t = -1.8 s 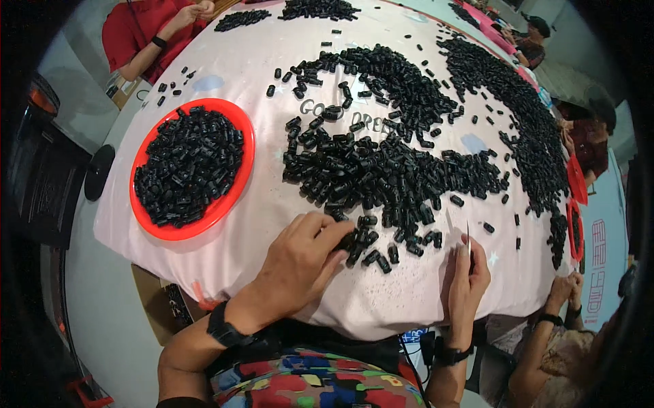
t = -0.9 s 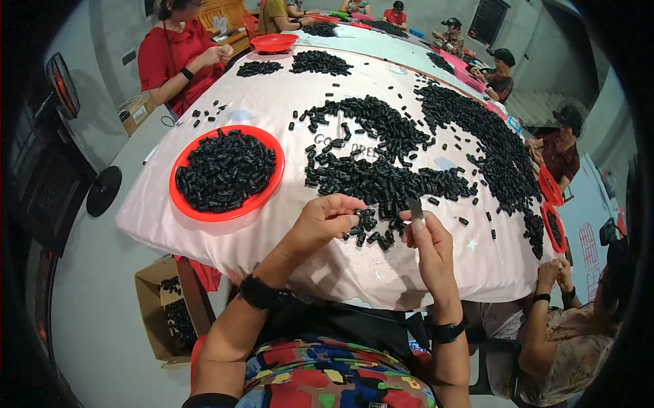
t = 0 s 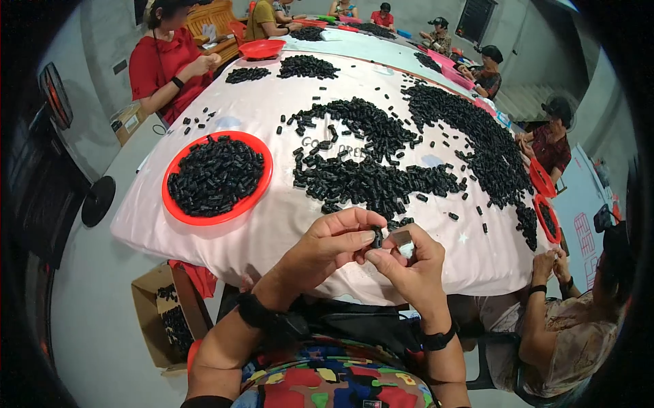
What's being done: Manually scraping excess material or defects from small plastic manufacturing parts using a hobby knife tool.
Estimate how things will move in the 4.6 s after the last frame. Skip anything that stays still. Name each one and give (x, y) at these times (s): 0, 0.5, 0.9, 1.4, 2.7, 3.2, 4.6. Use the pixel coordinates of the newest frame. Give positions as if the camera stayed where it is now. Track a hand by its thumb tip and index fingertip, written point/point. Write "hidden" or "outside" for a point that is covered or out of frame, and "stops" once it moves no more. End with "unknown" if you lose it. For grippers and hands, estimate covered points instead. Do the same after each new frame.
flat metal knife blade: (404, 244) (407, 238) (412, 238) (419, 236) (409, 243) (399, 242) (393, 245)
right hand: (373, 253)/(385, 247) (379, 244)/(384, 228) (388, 236)/(389, 224) (394, 234)/(390, 228) (382, 247)/(391, 245) (369, 252)/(389, 248) (368, 252)/(390, 253)

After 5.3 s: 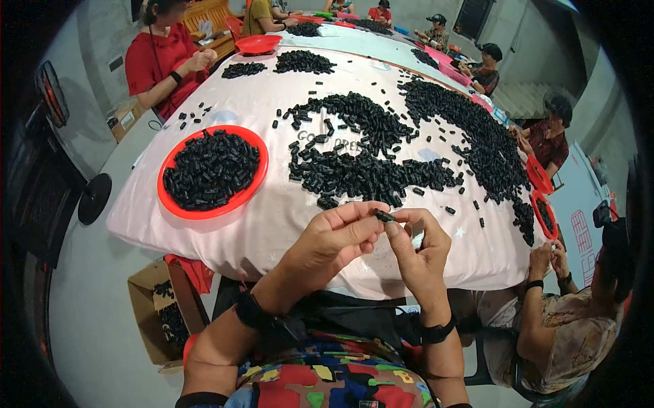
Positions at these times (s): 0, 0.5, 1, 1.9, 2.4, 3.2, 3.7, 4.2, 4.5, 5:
flat metal knife blade: (417, 235) (400, 234) (395, 233) (392, 235) (392, 236) (388, 236) (395, 235) (416, 232) (413, 233) (410, 235)
small black plastic part: (384, 216) (376, 225) stops
left hand: (368, 218)/(384, 213) (368, 222)/(384, 221) (370, 228)/(389, 223) (372, 234)/(388, 222) (372, 234)/(388, 221) (372, 233)/(388, 222) (371, 227)/(387, 217) stops
right hand: (389, 229)/(394, 218) (373, 239)/(384, 234) (367, 243)/(377, 225) (366, 242)/(377, 223) (364, 244)/(375, 227) (364, 243)/(376, 225) (370, 239)/(378, 229) (387, 228)/(386, 221) (386, 228)/(382, 220) (379, 236)/(386, 232)

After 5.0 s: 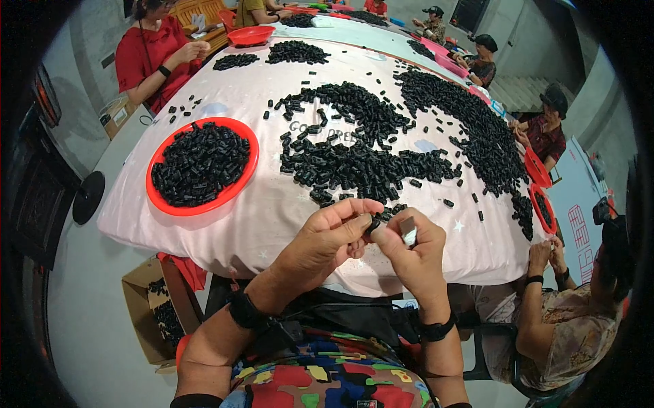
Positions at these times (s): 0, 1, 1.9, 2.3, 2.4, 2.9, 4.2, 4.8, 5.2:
flat metal knife blade: (409, 231) (389, 230) (411, 230) (416, 228) (415, 230) (412, 238) (403, 252) (388, 230) (386, 231)
right hand: (376, 231)/(382, 227) (359, 239)/(373, 232) (383, 226)/(380, 214) (386, 222)/(387, 211) (384, 223)/(385, 214) (377, 228)/(384, 219) (365, 243)/(374, 231) (357, 240)/(367, 220) (356, 241)/(367, 215)

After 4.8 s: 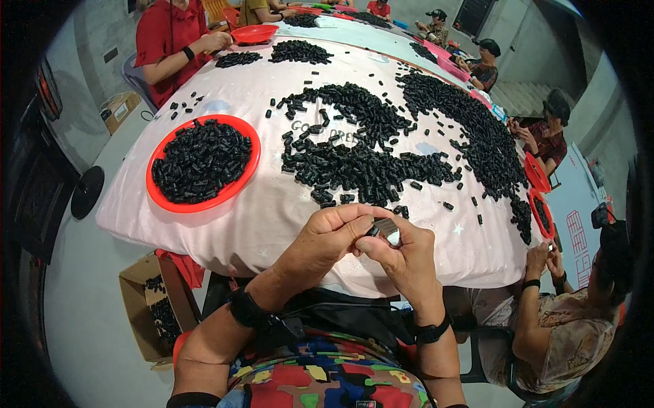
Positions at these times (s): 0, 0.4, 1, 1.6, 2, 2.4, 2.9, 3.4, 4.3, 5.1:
flat metal knife blade: (389, 232) (388, 233) (401, 236) (414, 229) (422, 234) (413, 220) (401, 208) (405, 222) (410, 230) (409, 234)
small black plastic part: (372, 230) (372, 231) (369, 221) (378, 220) (375, 213) hidden hidden hidden hidden hidden
small black plastic part: hidden hidden hidden hidden hidden hidden (324, 217) (359, 212) (374, 227) (378, 225)
left hand: (366, 219)/(384, 220) (368, 222)/(384, 221) (362, 213)/(376, 213) (366, 223)/(377, 221) (359, 210)/(367, 213) (214, 137)/(227, 133) (322, 221)/(322, 212) (352, 209)/(364, 208) (364, 219)/(376, 219) (366, 220)/(378, 223)
right hand: (358, 241)/(369, 221) (357, 242)/(369, 216) (367, 235)/(380, 220) (384, 223)/(387, 211) (396, 217)/(395, 211) (390, 211)/(390, 209) (387, 211)/(384, 215) (377, 224)/(382, 212) (383, 227)/(380, 213) (376, 233)/(378, 216)

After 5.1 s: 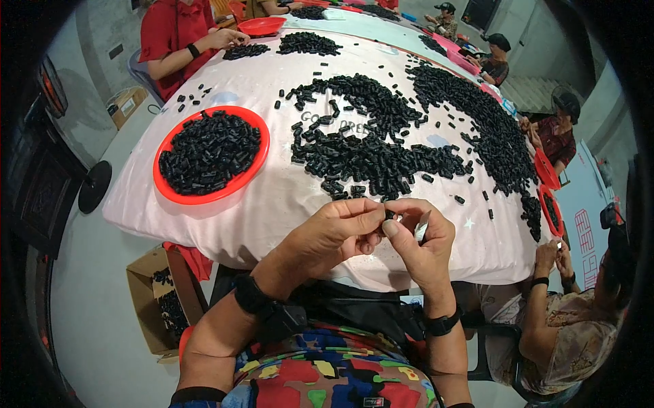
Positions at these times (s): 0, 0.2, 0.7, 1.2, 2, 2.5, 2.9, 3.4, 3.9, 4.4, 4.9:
flat metal knife blade: (421, 226) (424, 225) (404, 226) (399, 225) (397, 226) (415, 228) (416, 230) (410, 224) (398, 222) stops
right hand: (388, 225)/(389, 207) (393, 217)/(391, 208) (369, 243)/(389, 234) (368, 238)/(389, 231) (368, 238)/(386, 233) (378, 232)/(391, 222) (387, 224)/(393, 208) (374, 232)/(392, 224) (367, 235)/(385, 227) stops

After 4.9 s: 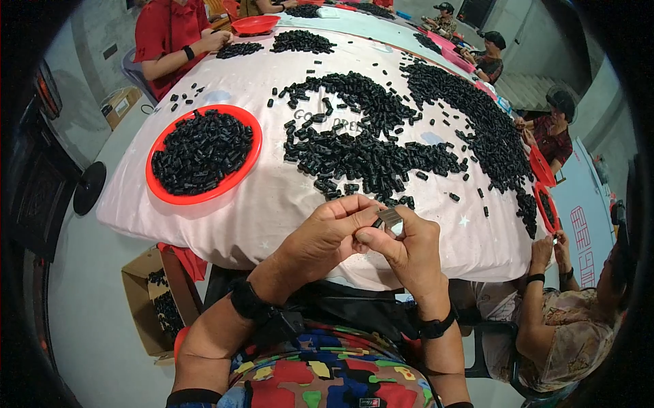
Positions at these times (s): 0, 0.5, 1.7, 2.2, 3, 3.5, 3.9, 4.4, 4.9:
flat metal knife blade: (391, 221) (388, 222) (387, 222) (386, 222) (417, 216) (435, 210) (413, 200) (409, 207) (392, 219)
right hand: (361, 232)/(377, 224) (360, 233)/(378, 227) (359, 234)/(378, 227) (359, 232)/(375, 226) (383, 215)/(385, 213) (412, 207)/(407, 219) (401, 203)/(396, 211) (396, 214)/(391, 210) (360, 233)/(373, 216)

